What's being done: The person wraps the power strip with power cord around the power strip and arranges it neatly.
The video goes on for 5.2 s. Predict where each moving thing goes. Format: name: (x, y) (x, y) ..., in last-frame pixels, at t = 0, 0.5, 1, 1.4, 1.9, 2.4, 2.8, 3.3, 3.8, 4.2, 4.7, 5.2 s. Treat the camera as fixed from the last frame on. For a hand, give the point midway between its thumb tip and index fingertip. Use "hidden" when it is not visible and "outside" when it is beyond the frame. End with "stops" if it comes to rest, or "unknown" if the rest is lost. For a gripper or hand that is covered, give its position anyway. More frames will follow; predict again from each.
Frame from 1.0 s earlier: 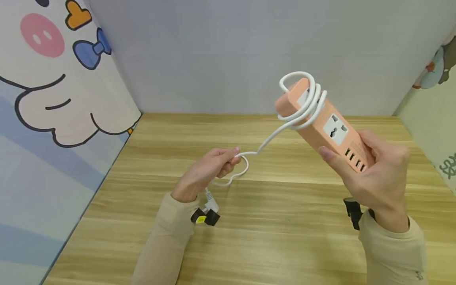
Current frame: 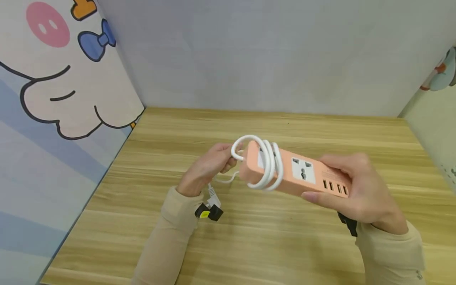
pink power strip with white cord: (296, 170) (283, 185) (276, 195) (272, 203) (267, 201) (267, 197) (268, 193) (271, 188) (275, 180) (276, 170) (278, 164) (282, 159)
left hand: (236, 153) (233, 152) (235, 150) (235, 151) (234, 153) (237, 157) (241, 160) (247, 165) (251, 167) (253, 169) (258, 169) (260, 168)
right hand: (300, 183) (288, 198) (285, 204) (285, 211) (278, 208) (276, 205) (278, 200) (280, 197) (282, 190) (277, 179) (279, 175) (282, 167)

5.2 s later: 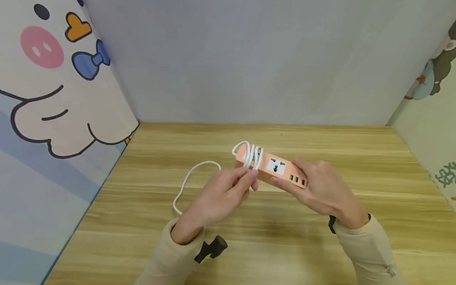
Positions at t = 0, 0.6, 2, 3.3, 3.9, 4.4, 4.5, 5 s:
left hand: (252, 179) (251, 184) (238, 203) (238, 194) (239, 185) (235, 180) (234, 179) (233, 174)

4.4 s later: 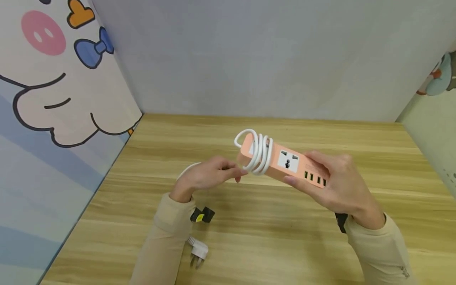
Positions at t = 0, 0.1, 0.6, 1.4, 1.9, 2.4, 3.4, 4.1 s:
pink power strip with white cord: (284, 163) (284, 163) (282, 166) (270, 186) (265, 200) (262, 208) (264, 190) (264, 178)
left hand: (238, 174) (238, 174) (237, 168) (231, 165) (236, 174) (236, 174) (244, 174) (245, 173)
right hand: (286, 173) (286, 173) (283, 177) (273, 194) (268, 206) (268, 213) (270, 199) (270, 187)

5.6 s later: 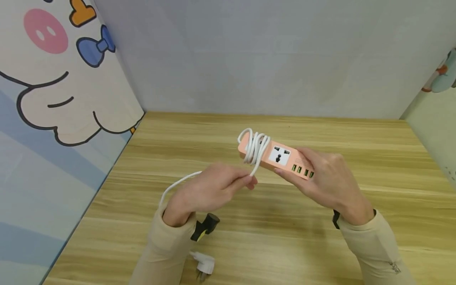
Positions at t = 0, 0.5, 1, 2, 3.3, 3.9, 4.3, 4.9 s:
pink power strip with white cord: (277, 157) (280, 150) (279, 150) (283, 150) (279, 159) (269, 183) (268, 189) (265, 198)
left hand: (250, 180) (251, 183) (247, 183) (239, 176) (231, 157) (233, 155) (228, 155) (228, 159)
right hand: (279, 163) (284, 158) (282, 157) (285, 157) (279, 167) (273, 187) (271, 193) (268, 204)

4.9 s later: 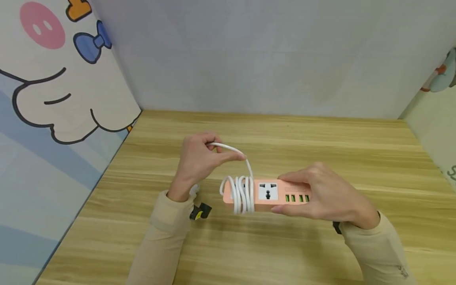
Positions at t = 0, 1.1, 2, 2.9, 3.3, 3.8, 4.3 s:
pink power strip with white cord: (267, 194) (271, 184) (279, 164) (291, 151) (295, 156) (289, 167) (284, 181)
left hand: (230, 156) (237, 156) (258, 183) (264, 196) (253, 183) (241, 169) (238, 167)
right hand: (271, 200) (274, 192) (282, 173) (291, 160) (294, 161) (291, 169) (288, 183)

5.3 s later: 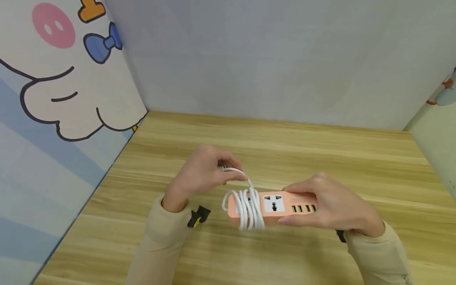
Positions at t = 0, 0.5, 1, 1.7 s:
pink power strip with white cord: (272, 206) (271, 196) (271, 183) (261, 200)
left hand: (240, 175) (243, 173) (253, 192) (251, 207)
right hand: (275, 211) (275, 202) (273, 188) (261, 197)

